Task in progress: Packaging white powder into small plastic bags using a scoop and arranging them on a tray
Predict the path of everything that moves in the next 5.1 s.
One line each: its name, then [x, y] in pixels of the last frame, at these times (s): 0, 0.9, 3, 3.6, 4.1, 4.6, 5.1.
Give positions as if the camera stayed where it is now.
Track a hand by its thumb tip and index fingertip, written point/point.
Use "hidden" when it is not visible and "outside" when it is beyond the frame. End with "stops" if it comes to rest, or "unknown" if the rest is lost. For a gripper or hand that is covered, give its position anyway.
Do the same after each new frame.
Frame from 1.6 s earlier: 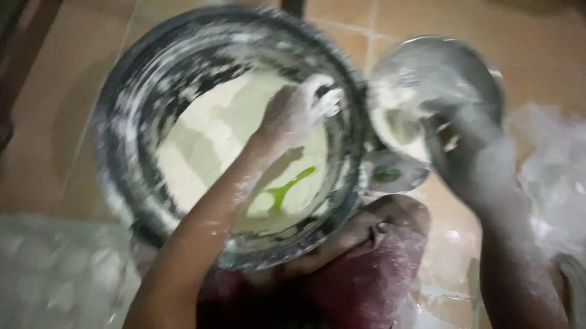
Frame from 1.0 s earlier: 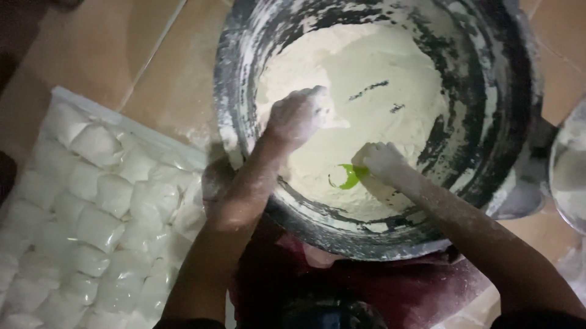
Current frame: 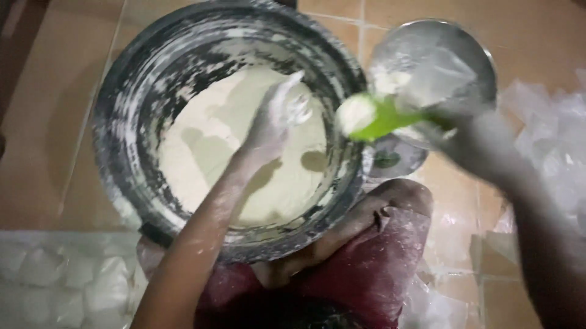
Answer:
green plastic scoop: [389, 117] [447, 64] [282, 180] stops
left hand: [299, 110]/[300, 79] [407, 3]/outside [154, 222]/[139, 206] outside outside outside [464, 274]/[479, 262]
right hand: [421, 132]/[419, 121] [495, 86]/[500, 74] [202, 187]/[225, 194] outside outside [311, 288]/[304, 279] [436, 297]/[448, 285]

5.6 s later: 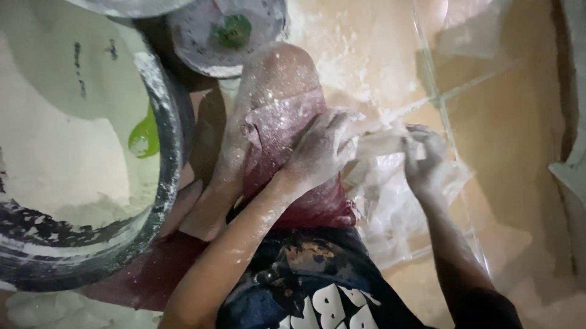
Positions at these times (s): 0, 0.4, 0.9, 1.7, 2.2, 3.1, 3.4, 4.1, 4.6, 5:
green plastic scoop: [146, 133] [146, 133] [146, 133] [146, 133] [146, 133] [146, 133] [146, 133] [146, 133] [183, 153] [130, 135]
small clear plastic bag: [383, 143] [416, 125] [80, 208] [36, 229] [31, 255] [55, 223] [34, 228] [93, 217] [17, 231] [1, 243]
left hand: [354, 144]/[355, 118] [333, 154]/[345, 139] [84, 249]/[76, 209] [42, 257]/[38, 251] [18, 278]/[2, 264] [40, 254]/[43, 250] [14, 245]/outside [61, 236]/[54, 222] [30, 240]/[6, 238] outside
right hand: [402, 138]/[406, 137] [465, 126]/[456, 116] [74, 240]/[77, 184] [45, 233]/[50, 220] [36, 247]/[50, 241] [81, 197]/[91, 193] [75, 211]/[86, 206] [121, 191]/[121, 187] [184, 141]/[174, 131] [131, 131]/[144, 123]

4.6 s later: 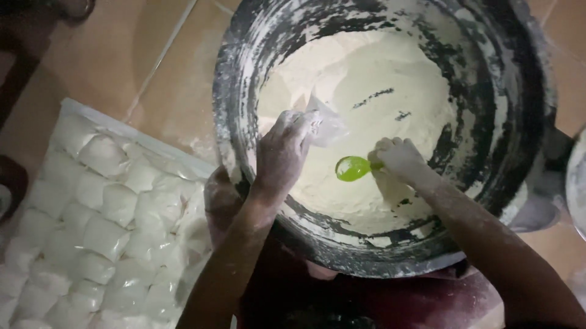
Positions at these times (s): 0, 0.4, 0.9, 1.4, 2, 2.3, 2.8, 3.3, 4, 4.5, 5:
green plastic scoop: [359, 167] [369, 132] [373, 172] [391, 179] [369, 177] [360, 176] [348, 175] [392, 195] [377, 186] [367, 180] [390, 173]
small clear plastic bag: [325, 123] [329, 123] [333, 131] [337, 150] [339, 143] [340, 139] [342, 133] [344, 139] [341, 140] [340, 141] [330, 159]
left hand: [314, 132]/[316, 118] [313, 121]/[313, 112] [322, 130]/[322, 119] [337, 149]/[336, 143] [347, 144]/[344, 144] [347, 139]/[338, 145] [338, 142]/[338, 133] [337, 140]/[336, 131] [317, 144]/[334, 151] [340, 136]/[334, 144] [341, 141]/[335, 150]
right hand: [379, 169]/[378, 156] [390, 141]/[393, 143] [378, 180]/[379, 172] [413, 191]/[413, 175] [353, 155]/[355, 160] [382, 164]/[385, 169] [355, 182]/[356, 179] [411, 208]/[408, 189] [347, 164]/[352, 170] [383, 187]/[380, 165] [375, 178]/[379, 180]

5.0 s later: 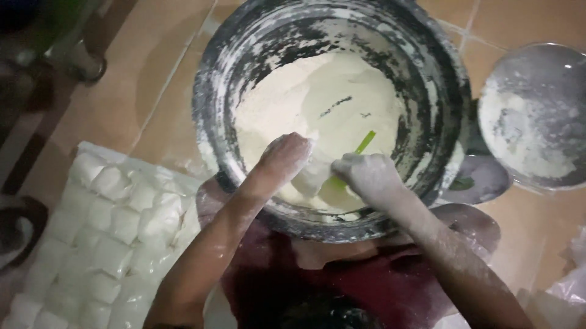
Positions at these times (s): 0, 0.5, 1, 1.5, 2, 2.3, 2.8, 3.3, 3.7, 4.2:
green plastic scoop: [353, 159] [353, 159] [353, 159] [353, 159] [334, 175] [335, 178] [318, 185] [354, 164] [380, 179] [424, 205]
small clear plastic bag: [313, 174] [389, 118] [516, 118] [528, 123] [508, 136] [508, 136] [508, 136] [508, 136] [519, 154] [495, 149]
left hand: [305, 149]/[303, 157] [415, 79]/[400, 88] [578, 72]/[557, 77] [506, 89]/[500, 63] [296, 146]/[300, 132] [300, 146]/[303, 133] [295, 144]/[299, 131] [388, 114]/[392, 99] [564, 139]/[573, 135] [564, 118]/[552, 112]
right hand: [340, 173]/[345, 174] [459, 151]/[465, 134] outside [573, 145]/outside [354, 164]/[352, 157] [345, 156]/[348, 155] [334, 179]/[339, 182] [369, 176]/[377, 175] [379, 190]/[384, 194] [439, 223]/[449, 231]

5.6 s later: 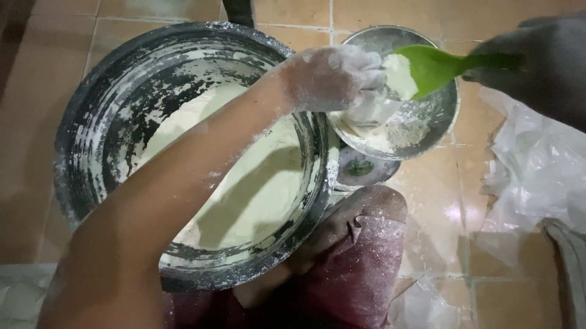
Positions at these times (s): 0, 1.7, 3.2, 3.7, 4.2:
green plastic scoop: [438, 69] hidden [244, 196] stops
small clear plastic bag: [368, 105] [367, 101] [392, 73] [306, 59] [175, 148]
left hand: [371, 80]/[366, 86] [363, 46]/[365, 54] [375, 38]/[376, 44] unknown

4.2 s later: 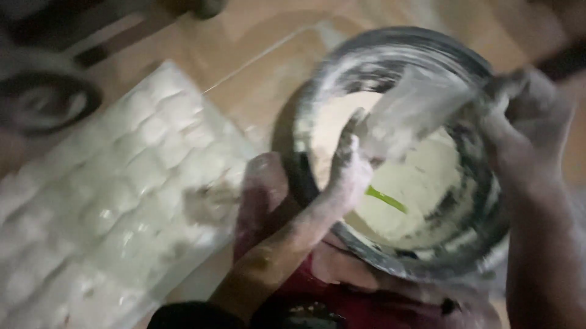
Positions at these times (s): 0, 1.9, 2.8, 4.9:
small clear plastic bag: hidden hidden outside [372, 251]
left hand: [357, 138]/[355, 115] [91, 319]/[86, 313] outside [357, 247]/[354, 243]
right hand: [480, 107]/[489, 109] outside/[215, 319] outside [389, 260]/[392, 256]

